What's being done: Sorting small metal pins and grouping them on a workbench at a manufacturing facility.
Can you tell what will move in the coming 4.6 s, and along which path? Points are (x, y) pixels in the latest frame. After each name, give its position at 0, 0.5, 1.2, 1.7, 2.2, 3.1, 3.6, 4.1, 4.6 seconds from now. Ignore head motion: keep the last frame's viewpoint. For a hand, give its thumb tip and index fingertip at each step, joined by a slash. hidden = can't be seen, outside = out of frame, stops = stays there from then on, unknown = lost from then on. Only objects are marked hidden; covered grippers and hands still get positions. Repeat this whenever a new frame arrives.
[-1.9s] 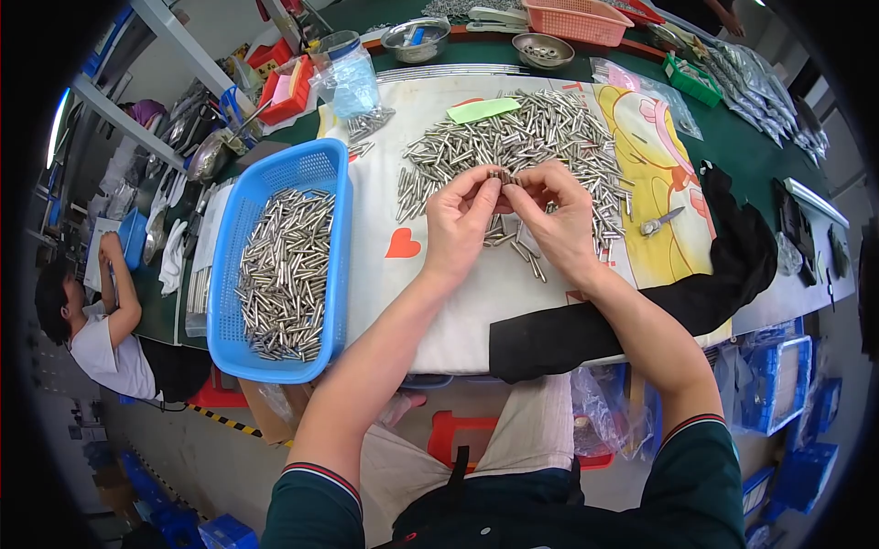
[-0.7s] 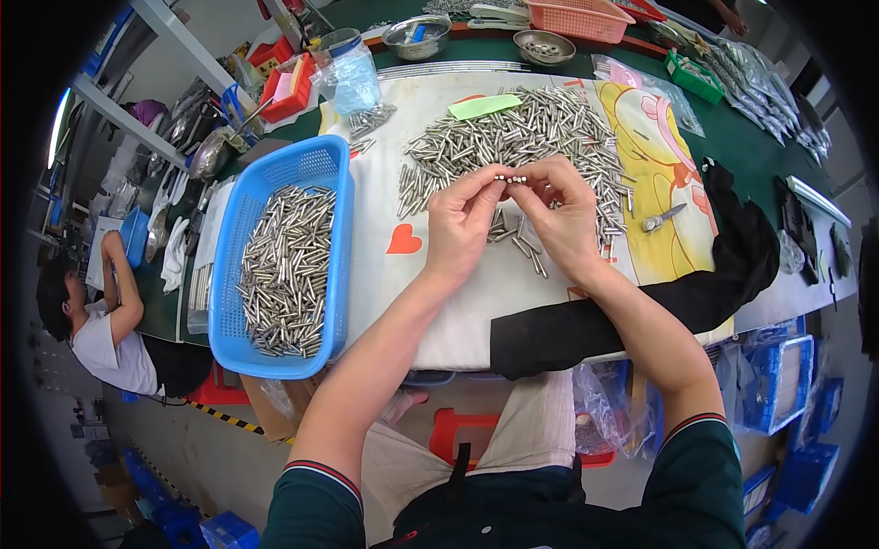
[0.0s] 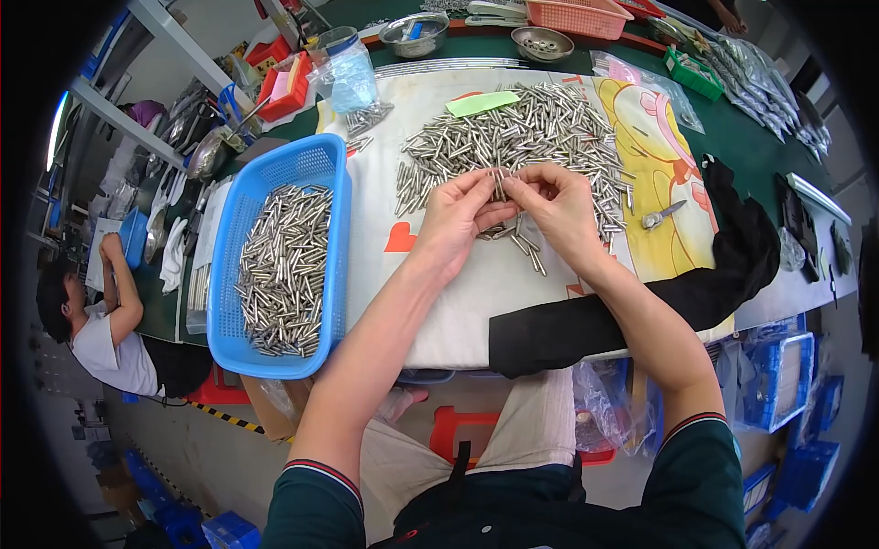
small bunch of metal pins: (500, 184) (502, 178) (503, 177) (504, 192) (501, 194) (499, 195) (439, 231) hidden hidden
left hand: (489, 177)/(504, 174) (499, 186)/(507, 166) (501, 187)/(509, 165) (492, 193)/(505, 193) (489, 190)/(500, 193) (487, 185)/(506, 185) (438, 233)/(457, 220) (303, 237)/(302, 213) (450, 229)/(454, 222)
right hand: (506, 184)/(510, 184) (509, 182)/(511, 180) (511, 182)/(512, 174) (511, 180)/(510, 182) (511, 184)/(510, 186) (509, 185)/(511, 174) (524, 169)/(524, 162) (510, 187)/(506, 184) (499, 192)/(495, 188)

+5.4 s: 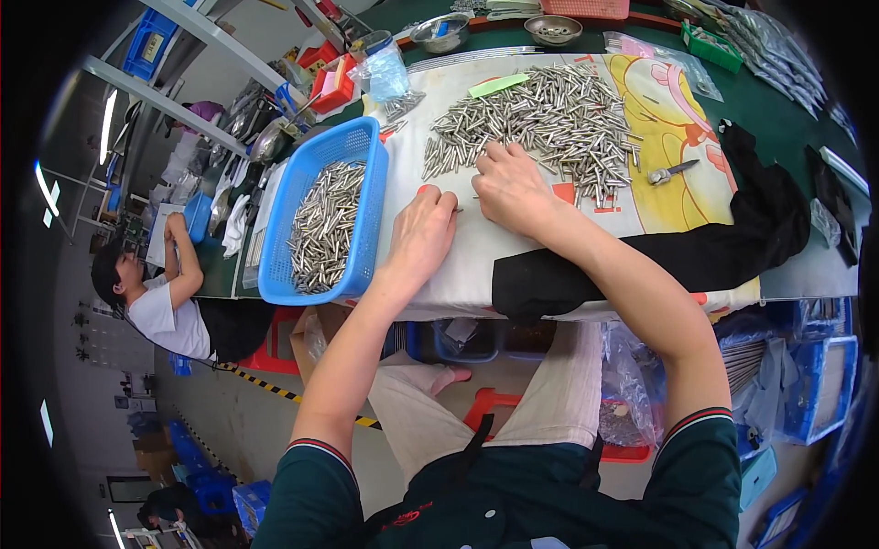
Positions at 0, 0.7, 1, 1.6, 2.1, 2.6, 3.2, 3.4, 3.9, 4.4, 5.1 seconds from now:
left hand: (445, 214)/(445, 211) (463, 177)/(463, 171) (480, 168)/(472, 174) (472, 179)/(469, 179) (458, 191)/(454, 190) (464, 191)/(463, 189) (457, 165)/(459, 164) (476, 119)/(474, 115) (494, 134)/(491, 126) (490, 134)/(486, 125) (486, 132)/(492, 126)
right hand: (483, 196)/(487, 192) (483, 197)/(489, 191) (496, 211)/(499, 206) (550, 178)/(548, 173) (530, 171)/(529, 168) (528, 176)/(527, 175) (523, 159)/(518, 160) (499, 133)/(497, 125) (507, 134)/(502, 120) (503, 138)/(497, 125) (499, 139)/(503, 132)

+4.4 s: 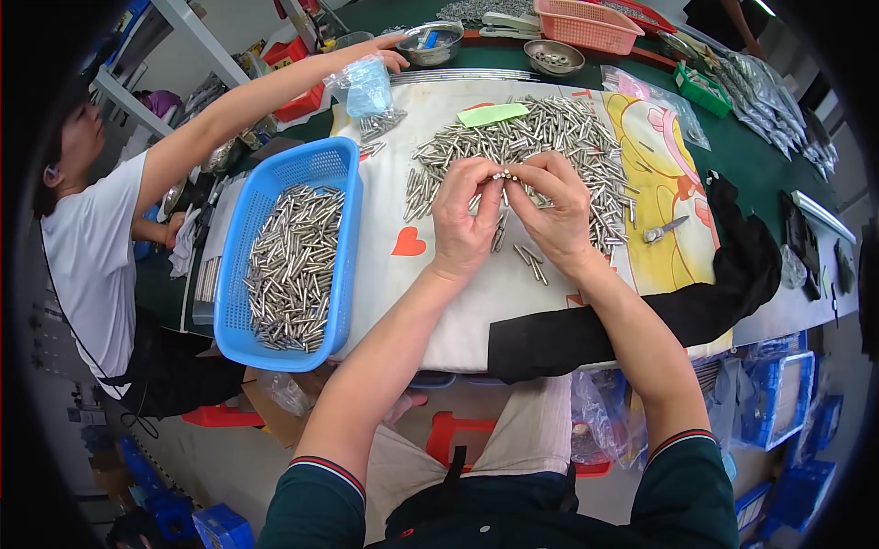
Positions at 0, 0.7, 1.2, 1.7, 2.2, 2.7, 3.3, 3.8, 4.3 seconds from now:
small bunch of metal pins: (503, 176) (497, 172) (502, 188) (500, 191) (502, 193) (498, 200) (498, 202) (489, 201) (486, 204)
left hand: (495, 181)/(493, 170) (489, 176)/(495, 169) (491, 184)/(501, 188) (494, 190)/(510, 186) (488, 189)/(501, 190) (487, 189)/(508, 193) (484, 190)/(508, 194) (481, 185)/(503, 184) (481, 183)/(501, 182)
right hand: (508, 186)/(506, 172) (502, 185)/(507, 177) (509, 188)/(510, 196) (509, 186)/(513, 196) (505, 184)/(516, 191) (501, 190)/(513, 190) (500, 189)/(511, 191) (503, 203)/(493, 183) (501, 197)/(498, 186)

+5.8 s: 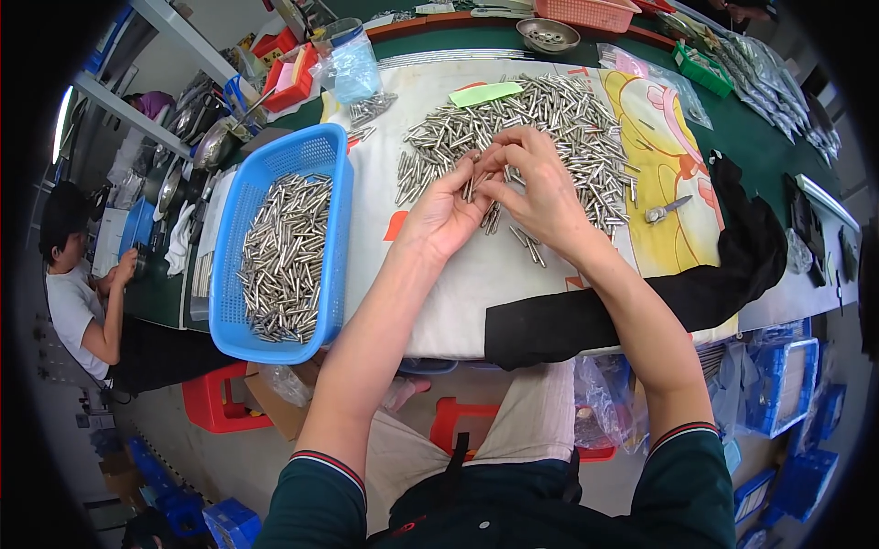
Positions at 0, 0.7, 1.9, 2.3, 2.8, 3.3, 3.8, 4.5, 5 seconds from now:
small knife with wrapped handle: (668, 209) (668, 209) (668, 209) (668, 209) (668, 209) (692, 209) (723, 210) (575, 316) (567, 308)
small bunch of metal pins: (477, 178) (491, 170) (487, 169) (489, 170) (490, 168) (472, 179) (483, 315) (493, 326) (490, 325)
left hand: (461, 158)/(472, 153) (475, 150)/(484, 173) (475, 153)/(481, 172) (477, 152)/(481, 172) (481, 157)/(487, 166) (469, 162)/(472, 170) (498, 306)/(494, 305) (500, 314)/(496, 313) (501, 314)/(494, 314)
right hand: (489, 182)/(496, 171) (493, 167)/(504, 160) (497, 165)/(511, 164) (498, 169)/(513, 164) (500, 164)/(506, 157) (635, 197)/(629, 189) (720, 196)/(717, 176) (606, 248)/(590, 304) (608, 240)/(582, 293)

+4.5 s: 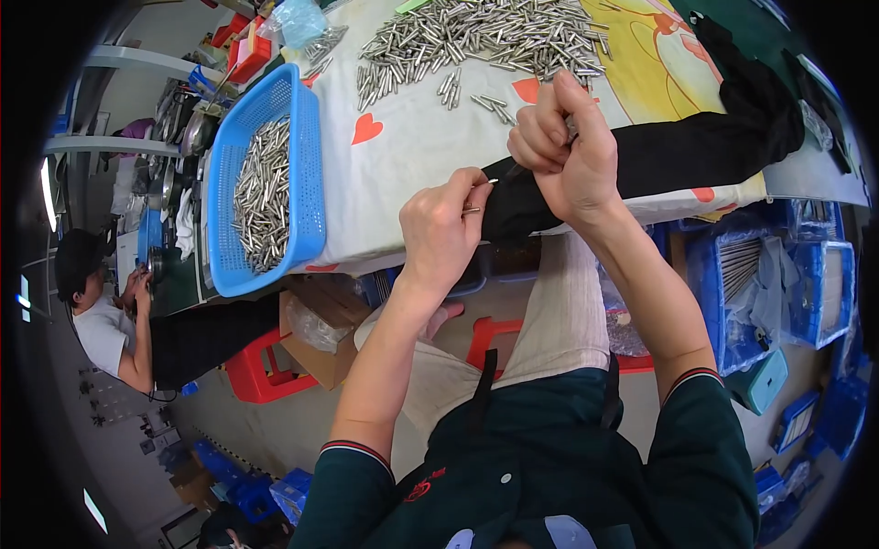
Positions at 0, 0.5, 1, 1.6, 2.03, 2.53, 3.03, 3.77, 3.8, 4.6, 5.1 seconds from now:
small knife with wrapped handle: (541, 148) (530, 144) (527, 143) (603, 83) (636, 59) (662, 43) (649, 30) stops
small bunch of metal pins: (475, 200) (471, 200) (469, 199) (475, 199) (472, 198) (448, 192) hidden hidden hidden hidden hidden
left hand: (481, 187)/(474, 186) (481, 187)/(472, 187) (482, 186)/(471, 189) (484, 190)/(473, 192) (484, 190)/(474, 185) (453, 176)/(448, 175) (230, 176)/(217, 162) (437, 102)/(432, 90) (439, 103)/(434, 91) (426, 105)/(422, 102) (412, 114)/(411, 113)
right hand: (557, 71)/(562, 140) (557, 64)/(550, 130) (551, 62)/(545, 126) (495, 82)/(510, 146) outside (606, 3)/(620, 0) outside (457, 81)/(456, 77) (458, 81)/(458, 77) (458, 86)/(457, 80) (451, 92)/(453, 91)

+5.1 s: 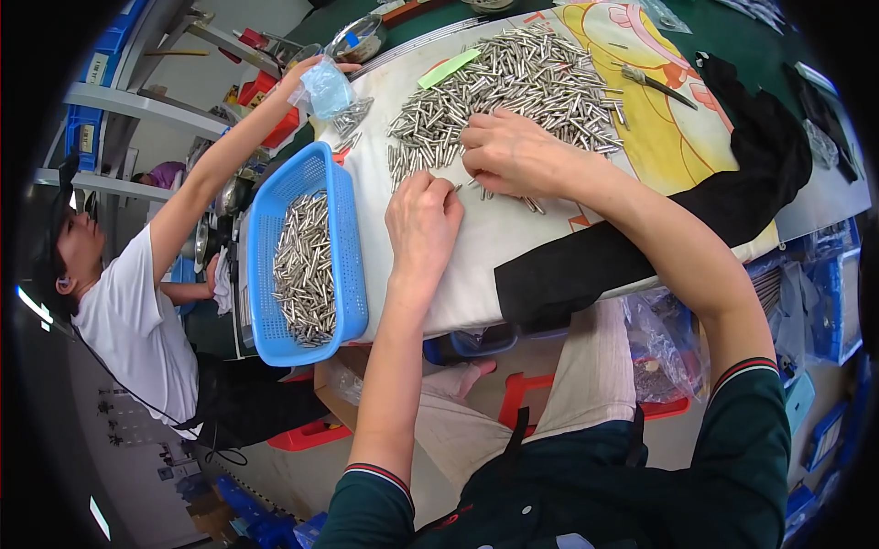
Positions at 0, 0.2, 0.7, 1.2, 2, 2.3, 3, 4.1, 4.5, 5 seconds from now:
small bunch of metal pins: (455, 191) (449, 196) (447, 190) (496, 184) (468, 186) (468, 186) hidden (462, 121) (463, 131) (468, 136)
left hand: (446, 197)/(445, 196) (437, 203)/(435, 201) (435, 197)/(432, 195) (485, 193)/(482, 192) (454, 198)/(454, 194) (455, 196)/(454, 194) (454, 196)/(455, 193) (458, 136)/(455, 126) (460, 146)/(457, 131) (460, 150)/(456, 133)
right hand: (481, 174)/(483, 173) (484, 180)/(483, 180) (499, 170)/(499, 165) (518, 156)/(516, 154) (505, 157)/(503, 158) (497, 159)/(504, 160) (502, 158)/(508, 154) (477, 117)/(476, 111) (472, 135)/(466, 124) (473, 142)/(463, 125)

